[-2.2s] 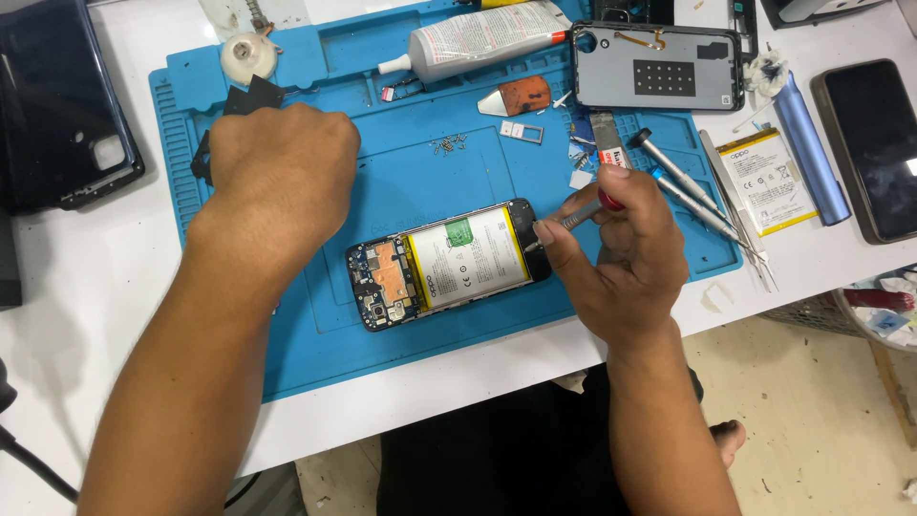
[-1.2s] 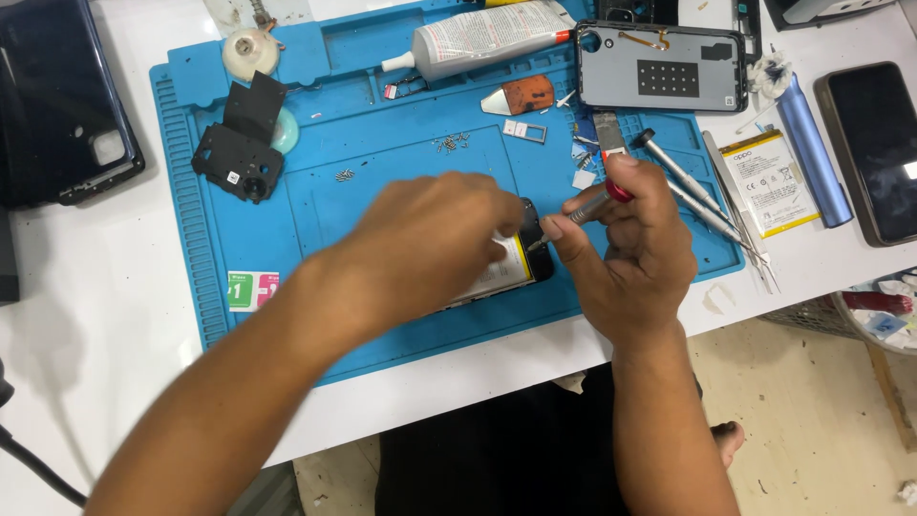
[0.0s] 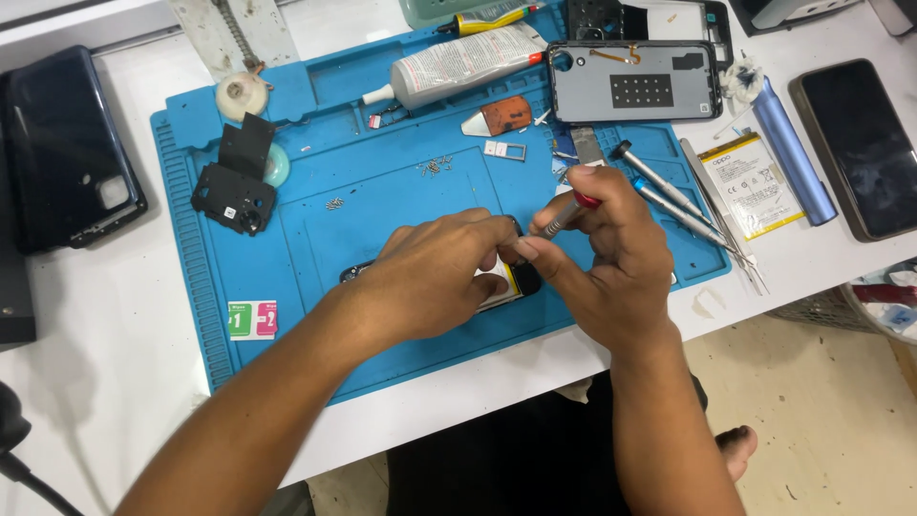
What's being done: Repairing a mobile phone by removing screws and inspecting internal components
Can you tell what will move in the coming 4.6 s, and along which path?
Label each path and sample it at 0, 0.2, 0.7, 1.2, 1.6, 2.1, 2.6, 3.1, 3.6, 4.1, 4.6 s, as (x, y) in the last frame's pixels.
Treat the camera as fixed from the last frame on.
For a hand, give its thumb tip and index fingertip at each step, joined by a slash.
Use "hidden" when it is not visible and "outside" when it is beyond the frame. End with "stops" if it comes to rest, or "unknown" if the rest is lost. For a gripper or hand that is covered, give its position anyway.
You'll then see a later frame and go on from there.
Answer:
grey precision screwdriver with red cap: (563, 216) (567, 211) (561, 211) (560, 216) (555, 226) (551, 234) (553, 229) (568, 225) (573, 227) (572, 225) (571, 220)
left hand: (501, 286)/(507, 265) (495, 285)/(511, 265) (497, 279)/(511, 266) (501, 277)/(509, 262) (506, 279)/(508, 268) (494, 279)/(502, 272) (498, 282)/(505, 273) (480, 276)/(511, 273) (462, 282)/(495, 288) (448, 204)/(474, 201) (498, 284)/(509, 278)
right hand: (526, 244)/(572, 180) (535, 233)/(576, 176) (533, 237)/(568, 180) (533, 238)/(563, 182) (534, 243)/(559, 194) (532, 251)/(551, 196) (524, 250)/(561, 187) (547, 242)/(586, 181) (544, 237)/(599, 182) (545, 234)/(594, 180) (545, 239)/(599, 170)

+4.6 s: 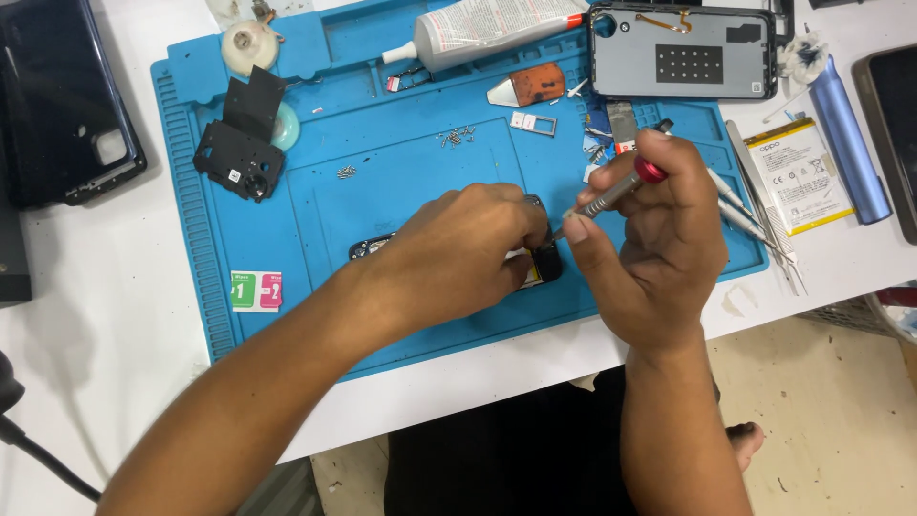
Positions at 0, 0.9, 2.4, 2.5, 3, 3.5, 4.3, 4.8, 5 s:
grey precision screwdriver with red cap: (608, 198) (631, 204) (619, 188) (609, 189) (596, 181) (610, 180) (591, 162) (597, 166) (592, 159)
left hand: (518, 263)/(530, 257) (517, 260)/(524, 264) (290, 170)/(318, 181) (287, 166)/(320, 180) (297, 174)/(324, 197) (347, 182)/(335, 175) (526, 279)/(494, 242) stops
right hand: (575, 217)/(646, 143) (596, 220)/(688, 147) (598, 199)/(664, 156) (593, 198)/(648, 161) (567, 194)/(622, 144) (600, 194)/(602, 138) (582, 176)/(564, 105) (584, 178)/(573, 109) (580, 176)/(572, 104)

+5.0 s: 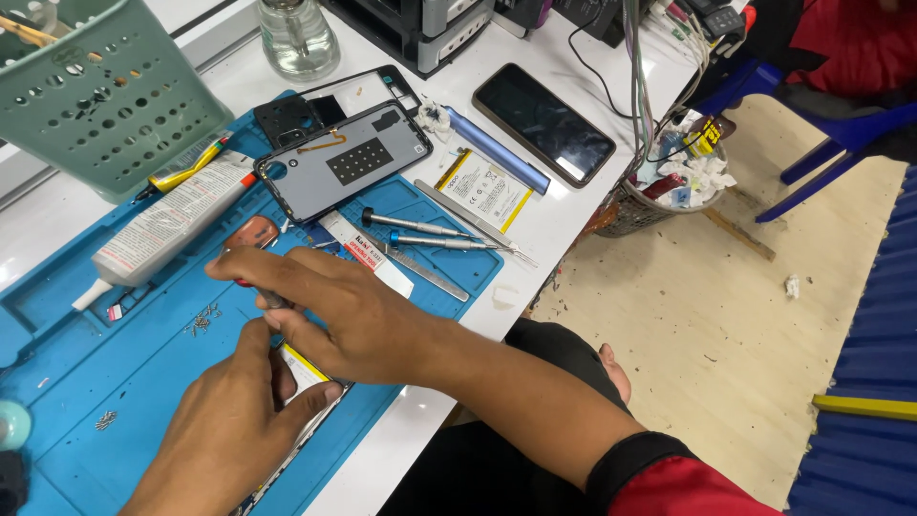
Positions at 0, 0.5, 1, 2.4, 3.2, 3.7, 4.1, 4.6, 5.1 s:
grey precision screwdriver with red cap: (271, 298) (280, 286) (287, 292) (288, 289) (289, 296) (291, 300) hidden hidden hidden
right hand: (271, 314)/(219, 275) (281, 305)/(233, 257) (273, 317)/(238, 256) (280, 308)/(242, 255) (270, 319)/(235, 273) (280, 320)/(240, 270) (274, 321)/(240, 278) (280, 319)/(241, 276) (286, 316)/(232, 287)

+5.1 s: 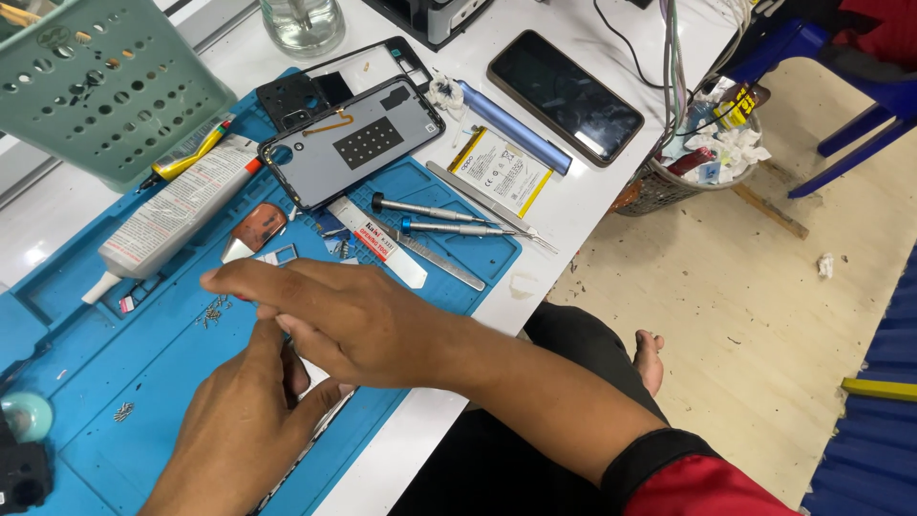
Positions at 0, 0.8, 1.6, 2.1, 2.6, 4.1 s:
grey precision screwdriver with red cap: hidden (287, 295) (290, 275) (288, 280) (286, 291) (282, 283)
left hand: (341, 388)/(301, 365) (346, 386)/(301, 382) (349, 383)/(308, 350) (347, 383)/(301, 367) (346, 383)/(303, 365) (294, 355)/(305, 320)
right hand: (280, 319)/(219, 290) (270, 315)/(233, 259) (277, 298)/(246, 237) (279, 298)/(241, 247) (289, 311)/(234, 257) (286, 309)/(255, 236)

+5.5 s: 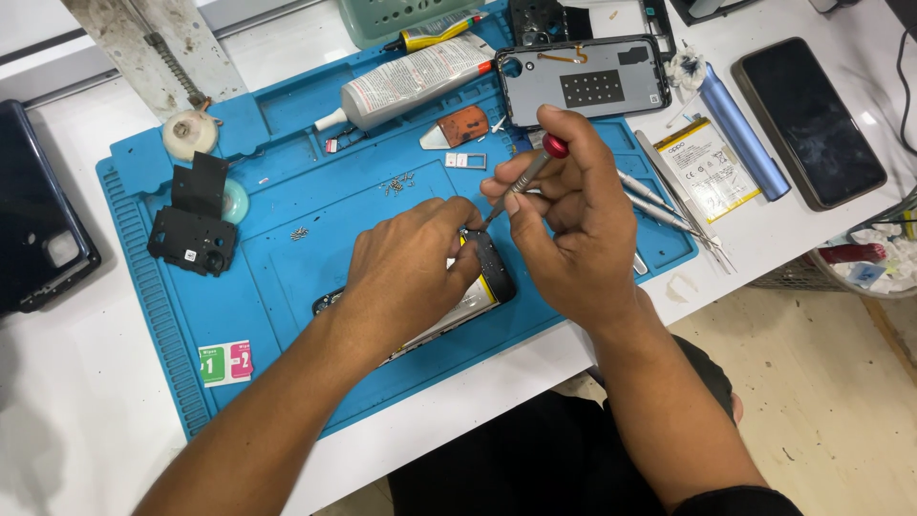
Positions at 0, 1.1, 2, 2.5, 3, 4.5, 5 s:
grey precision screwdriver with red cap: (523, 181) (512, 185) (489, 201) hidden hidden hidden (500, 187)
left hand: (473, 243)/(477, 233) (281, 204)/(267, 244) (263, 235)/(292, 249) unknown
right hand: (513, 198)/(543, 119) (500, 206)/(523, 133) (482, 214)/(485, 166) (492, 213)/(479, 175) (490, 205)/(477, 173) (497, 216)/(475, 180) (488, 208)/(507, 154)

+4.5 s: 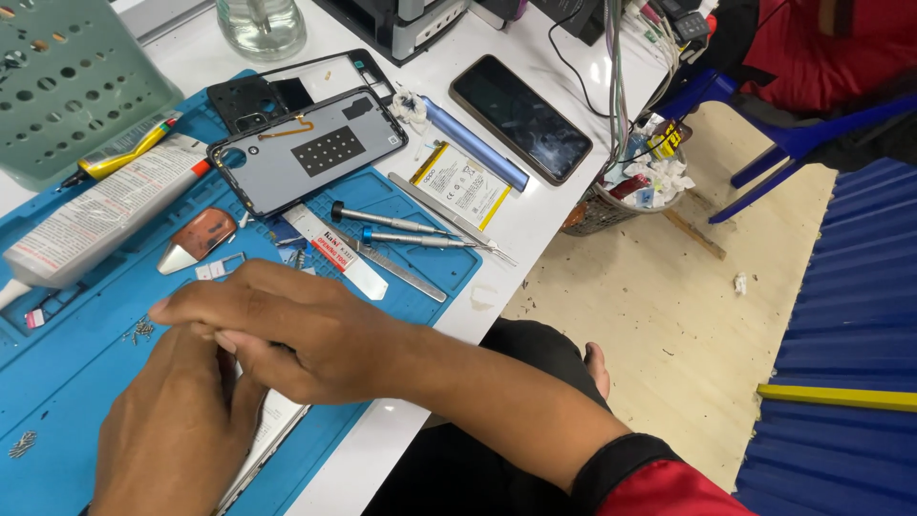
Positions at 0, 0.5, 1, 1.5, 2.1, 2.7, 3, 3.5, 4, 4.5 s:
grey precision screwdriver with red cap: hidden (204, 310) (227, 296) (227, 304) (228, 301) (228, 298) (233, 294) (225, 304) (228, 298) (236, 292)
left hand: (255, 349)/(230, 351) (262, 353)/(221, 359) (252, 352)/(219, 357) (249, 338)/(221, 363) (255, 349)/(234, 319) (274, 370)/(244, 359) (272, 382)/(242, 355) (275, 379)/(247, 347) stops
right hand: (233, 330)/(169, 315) (211, 330)/(182, 281) (229, 319)/(182, 268) (242, 324)/(183, 272) (215, 342)/(161, 304) (221, 320)/(188, 263) (226, 320)/(207, 249) (233, 326)/(206, 250) (223, 333)/(204, 250) (236, 326)/(218, 232)

